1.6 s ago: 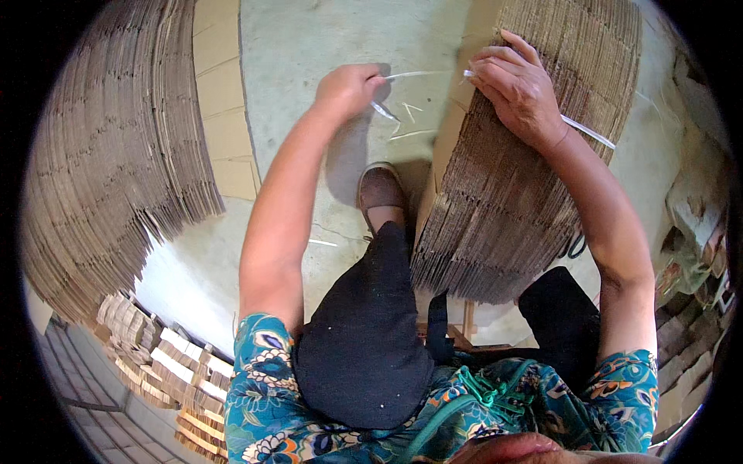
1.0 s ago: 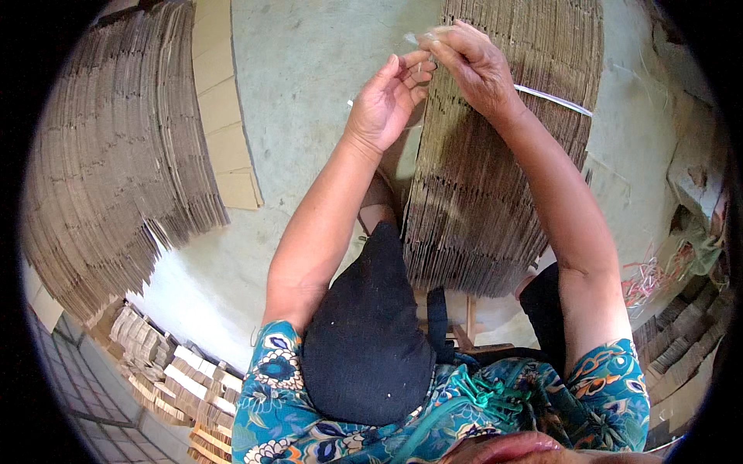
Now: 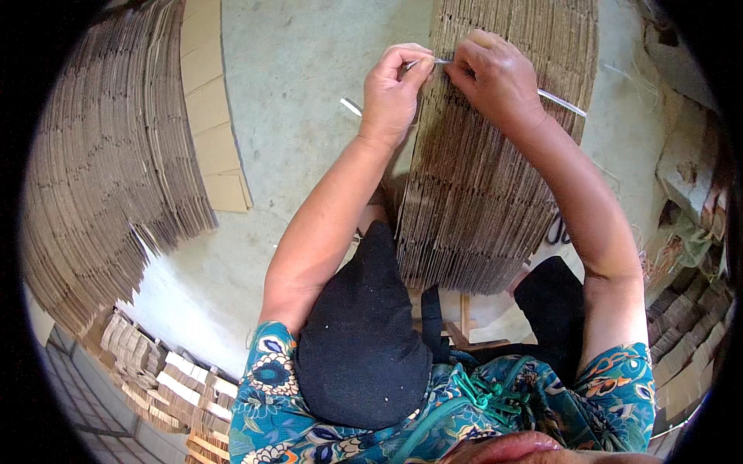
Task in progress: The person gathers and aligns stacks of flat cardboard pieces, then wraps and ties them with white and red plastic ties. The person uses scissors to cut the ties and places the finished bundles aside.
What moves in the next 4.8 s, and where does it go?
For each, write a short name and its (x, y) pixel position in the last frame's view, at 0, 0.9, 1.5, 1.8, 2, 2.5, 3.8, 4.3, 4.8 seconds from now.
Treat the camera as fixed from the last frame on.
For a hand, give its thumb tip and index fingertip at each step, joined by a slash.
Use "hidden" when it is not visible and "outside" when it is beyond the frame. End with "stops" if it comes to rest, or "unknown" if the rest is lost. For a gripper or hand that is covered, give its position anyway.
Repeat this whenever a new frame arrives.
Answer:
white plastic tie: (541, 93) (575, 106) (581, 108) (479, 76) (568, 104) (565, 105) (444, 71) (455, 94) (547, 96)
left hand: (428, 61)/(430, 57) (422, 60)/(426, 70) (441, 57)/(444, 68) (451, 69)/(450, 77) (451, 70)/(452, 77) (451, 64)/(453, 74) (440, 64)/(439, 62) (449, 71)/(447, 63) (446, 65)/(449, 65)
right hand: (455, 64)/(463, 57) (424, 62)/(438, 61) (456, 74)/(472, 72) (488, 86)/(504, 85) (443, 64)/(459, 65) (480, 68)/(485, 61) (456, 65)/(452, 62) (465, 72)/(465, 63) (460, 65)/(465, 60)

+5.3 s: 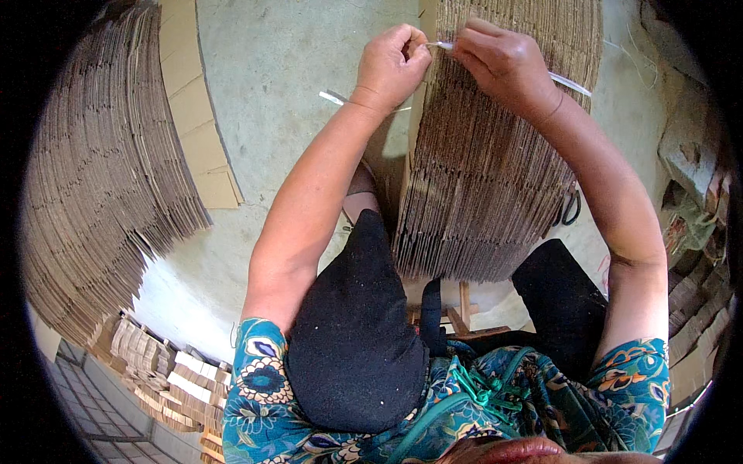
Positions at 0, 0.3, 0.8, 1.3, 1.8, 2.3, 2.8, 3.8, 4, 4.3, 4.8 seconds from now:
white plastic tie: (555, 78) (567, 84) (509, 58) stops
white plastic tie: (332, 99) (332, 99) (332, 99) (560, 126) (542, 112) (533, 109) (560, 157) (539, 151) (528, 145) (511, 148) (506, 142)
left hand: (424, 48)/(421, 43) (417, 48)/(413, 42) (367, 117)/(363, 109) (353, 116)/(349, 108) (350, 114)/(349, 107) (344, 111)/(343, 106) (366, 112)/(363, 103) (377, 104)/(382, 100) (368, 100)/(369, 99) (386, 104)/(389, 103) (401, 116)/(413, 114)
right hand: (458, 49)/(463, 45) (467, 55)/(468, 47) (565, 122)/(570, 109) (566, 157)/(568, 154) (546, 120)/(548, 120) (542, 125)/(541, 121) (575, 169)/(572, 164) (410, 127)/(413, 121) (399, 110)/(403, 102) (402, 118)/(407, 109) (388, 104)/(383, 90)

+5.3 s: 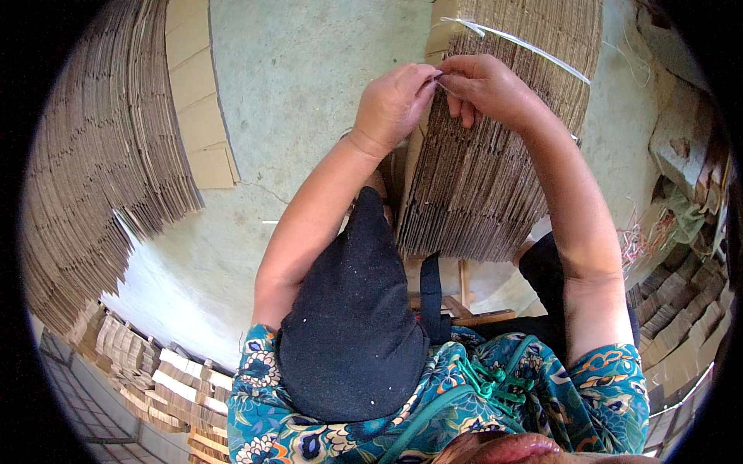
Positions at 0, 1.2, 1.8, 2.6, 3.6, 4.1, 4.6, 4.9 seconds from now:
white plastic tie: (443, 86) (458, 101) (501, 111) (558, 130) (462, 124) (460, 121) (451, 104) (451, 103)
left hand: (430, 87)/(434, 76) (440, 94)/(424, 96) (448, 98)/(446, 88) (440, 107)/(437, 101) (440, 106)/(448, 96) (431, 104)/(438, 95) (429, 114)/(425, 112) (424, 120)/(421, 117)
right hand: (444, 75)/(439, 85) (478, 112)/(488, 109) (436, 93)/(438, 86) (462, 113)/(466, 100) (455, 89)/(446, 81) (451, 90)/(445, 83) (465, 96)/(467, 83) (465, 92)/(467, 82)

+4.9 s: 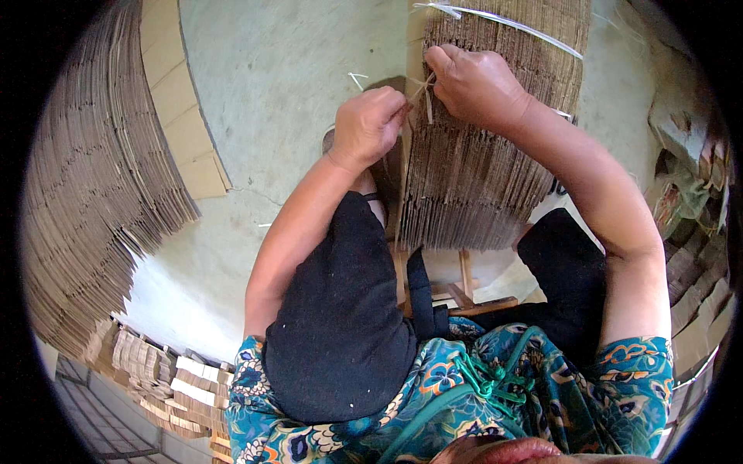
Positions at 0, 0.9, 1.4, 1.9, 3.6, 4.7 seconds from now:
bundle of flat cardboard pieces: (488, 122) (492, 77) (659, 74) hidden (672, 362) (672, 362)
white plastic tie: (428, 90) (489, 104) (582, 83) (719, 156) hidden hidden
left hand: (403, 110)/(399, 108) (433, 82)/(399, 52) outside unknown
right hand: (442, 77)/(443, 66) (539, 67)/(515, 68) (659, 72)/(637, 54) (683, 176)/(705, 159) (707, 293)/(710, 281) (609, 154)/(605, 152)

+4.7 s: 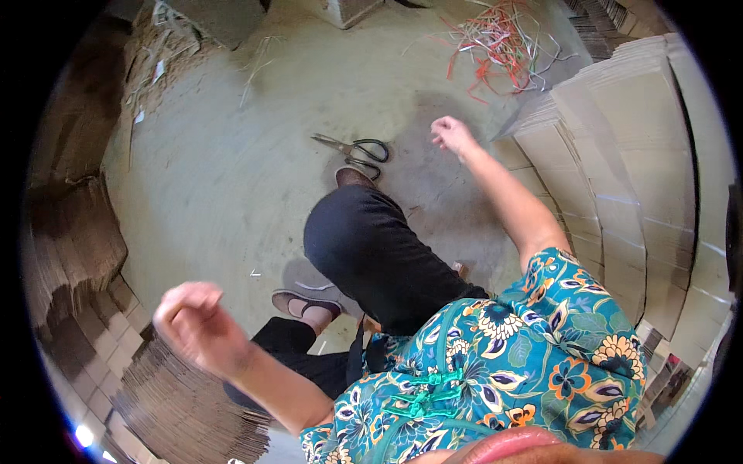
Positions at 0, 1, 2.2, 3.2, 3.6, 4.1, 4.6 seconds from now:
red plastic tie: (488, 64) (429, 116) (423, 130) (398, 155) (408, 158) (350, 194) (319, 224)
pinkish-red plastic tie: hidden hidden (422, 162) (425, 171) (426, 173) (338, 222) (316, 249)
left hand: (182, 317)/(187, 302) (348, 218)/(350, 221) (333, 212)/(338, 215) (323, 221)/(331, 224) (340, 232)/(344, 235) (241, 314)/(239, 312) (229, 358)/(225, 358)
right hand: (431, 126)/(431, 127) (375, 196)/(377, 199) (358, 223)/(358, 228) (348, 218)/(339, 220) (346, 226)/(337, 224) (399, 139)/(394, 143) (372, 145)/(367, 150)

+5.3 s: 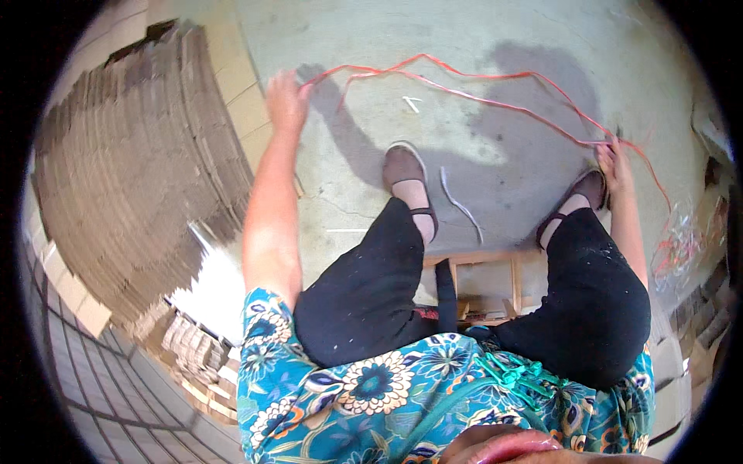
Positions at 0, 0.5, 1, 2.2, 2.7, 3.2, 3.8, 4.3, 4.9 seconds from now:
red plastic tie: (488, 77) (458, 114) (206, 195) stops
stack of loose flat cardboard pieces: (81, 226) (81, 226) (81, 226) (81, 226) (81, 226) (112, 275) (111, 282) (114, 264) (120, 241)
left hand: (306, 85)/(292, 69) (353, 213)/(343, 199) (357, 257)/(355, 247) (182, 262)/(177, 269) (174, 254)/(155, 259) (161, 264)/(152, 267) (153, 273)/(144, 274) (151, 275)/(142, 277) (99, 268)/(87, 278)
right hand: (614, 137)/(606, 138) (592, 107)/(590, 107) (595, 138)/(584, 126) (316, 160)/(324, 145) (218, 210)/(224, 196) (143, 223)/(152, 214) (126, 237)/(141, 235) (112, 212)/(134, 190) (128, 207)/(146, 165)

